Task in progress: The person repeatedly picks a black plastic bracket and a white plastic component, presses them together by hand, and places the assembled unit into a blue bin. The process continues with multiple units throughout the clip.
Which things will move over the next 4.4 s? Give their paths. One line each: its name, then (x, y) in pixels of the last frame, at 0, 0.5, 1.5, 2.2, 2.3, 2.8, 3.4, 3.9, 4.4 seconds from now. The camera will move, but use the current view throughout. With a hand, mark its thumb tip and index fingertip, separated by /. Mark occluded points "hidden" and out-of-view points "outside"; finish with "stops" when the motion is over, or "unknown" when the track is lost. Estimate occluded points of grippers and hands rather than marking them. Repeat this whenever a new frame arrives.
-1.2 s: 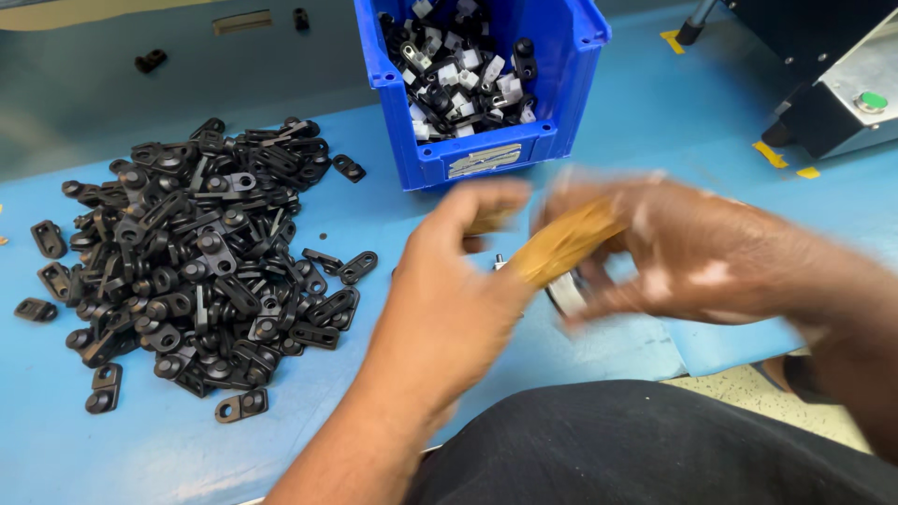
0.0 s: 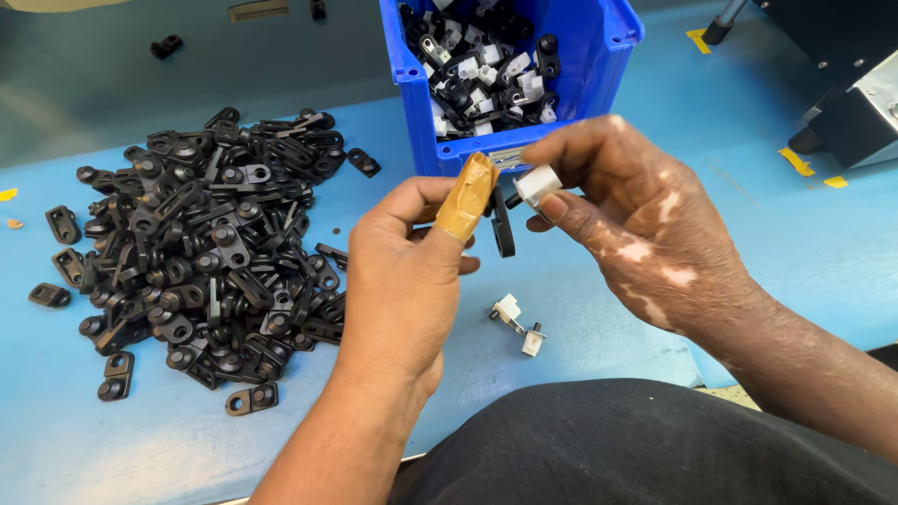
black plastic bracket: (501, 224) (505, 191) (537, 179) (539, 109) (560, 97) hidden hidden hidden (412, 239)
white plastic component with metal tab: (536, 185) (533, 178) (595, 96) (630, 74) (650, 80) (663, 106) (664, 158) (578, 254) (510, 303)
left hand: (470, 202)/(480, 188) (475, 178)/(504, 183) (542, 112)/(520, 28) (503, 70)/(493, 31) (515, 75)/(504, 14) (600, 45)/outside (626, 122)/(620, 94) (485, 308)/(474, 274) (416, 258)/(407, 224)
right hand: (544, 207)/(541, 169) (546, 194)/(534, 156) (570, 141)/(612, 79) (568, 93)/(594, 80) (564, 102)/(585, 94) (629, 144)/(665, 69) (616, 224)/(700, 120) (563, 272)/(539, 210) (507, 311)/(505, 291)

